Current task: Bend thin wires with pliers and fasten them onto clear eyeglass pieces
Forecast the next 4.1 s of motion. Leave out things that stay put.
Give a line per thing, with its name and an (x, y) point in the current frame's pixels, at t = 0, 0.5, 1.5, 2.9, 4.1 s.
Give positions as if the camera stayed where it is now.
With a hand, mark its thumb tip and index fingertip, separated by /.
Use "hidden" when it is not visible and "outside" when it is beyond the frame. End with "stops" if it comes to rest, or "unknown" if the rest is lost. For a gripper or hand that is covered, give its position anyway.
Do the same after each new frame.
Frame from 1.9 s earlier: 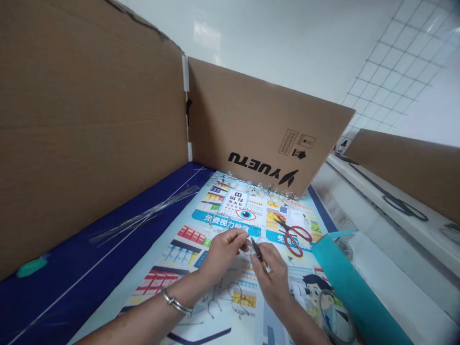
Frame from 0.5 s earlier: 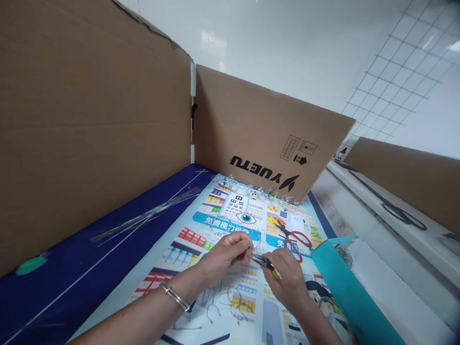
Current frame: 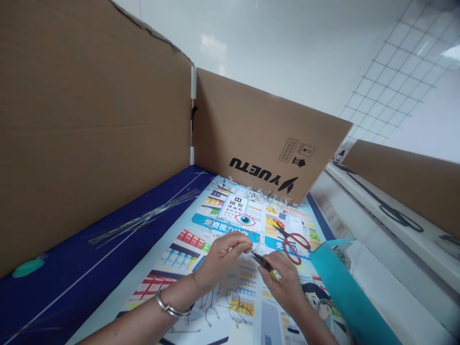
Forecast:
right hand: (265, 269)/(261, 262) (274, 262)/(269, 251) (269, 266)/(264, 256) (266, 271)/(262, 265) (267, 267)/(263, 260)

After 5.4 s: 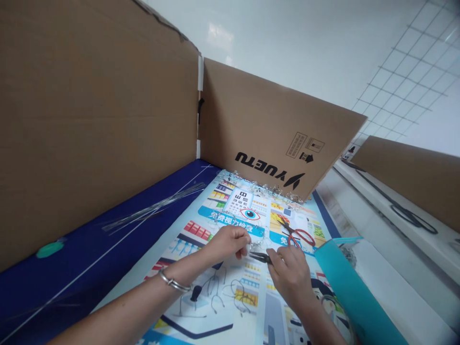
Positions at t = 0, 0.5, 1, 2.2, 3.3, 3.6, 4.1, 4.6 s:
right hand: (273, 260)/(268, 251) (267, 262)/(266, 260) (270, 262)/(270, 261) (270, 260)/(273, 260) (269, 261)/(273, 261) (268, 261)/(271, 262) (267, 261)/(269, 256) (268, 261)/(269, 257)

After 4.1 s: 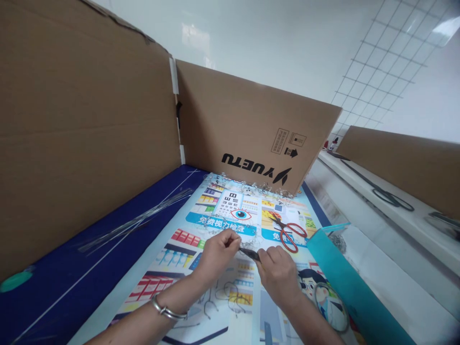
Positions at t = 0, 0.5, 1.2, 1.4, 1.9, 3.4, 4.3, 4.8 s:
right hand: (259, 258)/(260, 253) (259, 258)/(260, 254) (253, 265)/(252, 261) (251, 267)/(252, 261) (261, 263)/(256, 257) stops

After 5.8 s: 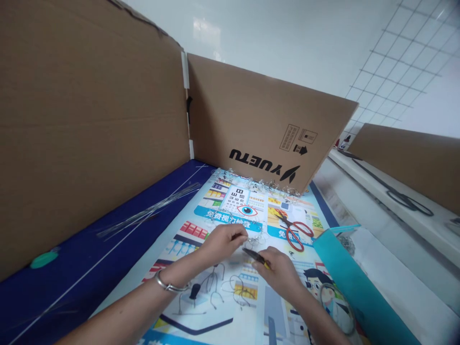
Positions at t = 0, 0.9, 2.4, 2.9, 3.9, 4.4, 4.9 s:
yellow-handled pliers: (259, 258) (263, 252) (278, 241) (279, 239) (283, 239) (275, 241) (273, 242)
thin wire with clear pieces: (250, 241) (248, 245) (255, 246) (258, 243) (258, 247) stops
left hand: (243, 237)/(246, 243) (248, 237)/(247, 242) (248, 246)/(254, 247) (255, 243)/(255, 244) (250, 246)/(246, 233) (247, 236)/(244, 237) (248, 243)/(246, 232)
right hand: (257, 263)/(262, 267) (262, 256)/(268, 263) (275, 242)/(274, 250) (276, 242)/(275, 250) (278, 240)/(279, 248) (272, 243)/(273, 251) (271, 243)/(271, 250)

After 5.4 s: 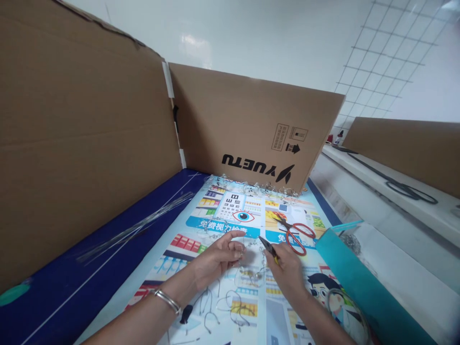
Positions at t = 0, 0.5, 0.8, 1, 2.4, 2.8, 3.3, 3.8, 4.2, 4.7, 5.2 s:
yellow-handled pliers: (270, 249) (268, 251) (266, 252) (265, 252) (261, 254) (260, 254) (261, 254) (261, 255) (260, 256) (262, 255) (266, 254)
thin wire with clear pieces: (252, 263) (249, 263) (248, 264) (248, 264) (247, 266) stops
left hand: (242, 256)/(243, 234) (241, 255)/(242, 248) (242, 247)/(240, 250) (243, 247)/(242, 248) (243, 250)/(242, 254) (243, 250)/(242, 252) (244, 249)/(243, 241) (246, 251)/(244, 254) (246, 248)/(243, 254) stops

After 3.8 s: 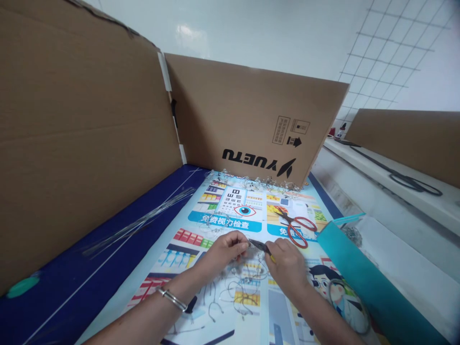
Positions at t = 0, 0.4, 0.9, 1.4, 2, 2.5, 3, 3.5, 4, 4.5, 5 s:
yellow-handled pliers: (263, 247) (263, 248) (264, 248) (268, 247) (272, 244) (271, 247) (261, 255) stops
thin wire with clear pieces: (249, 262) (249, 261) (249, 262) (248, 261) (249, 264) (249, 268) (248, 270) stops
right hand: (269, 252)/(267, 248) (269, 252)/(267, 248) (272, 250)/(268, 243) (276, 248)/(272, 243) (278, 246)/(274, 241) (276, 249)/(273, 246) (272, 255)/(270, 255) stops

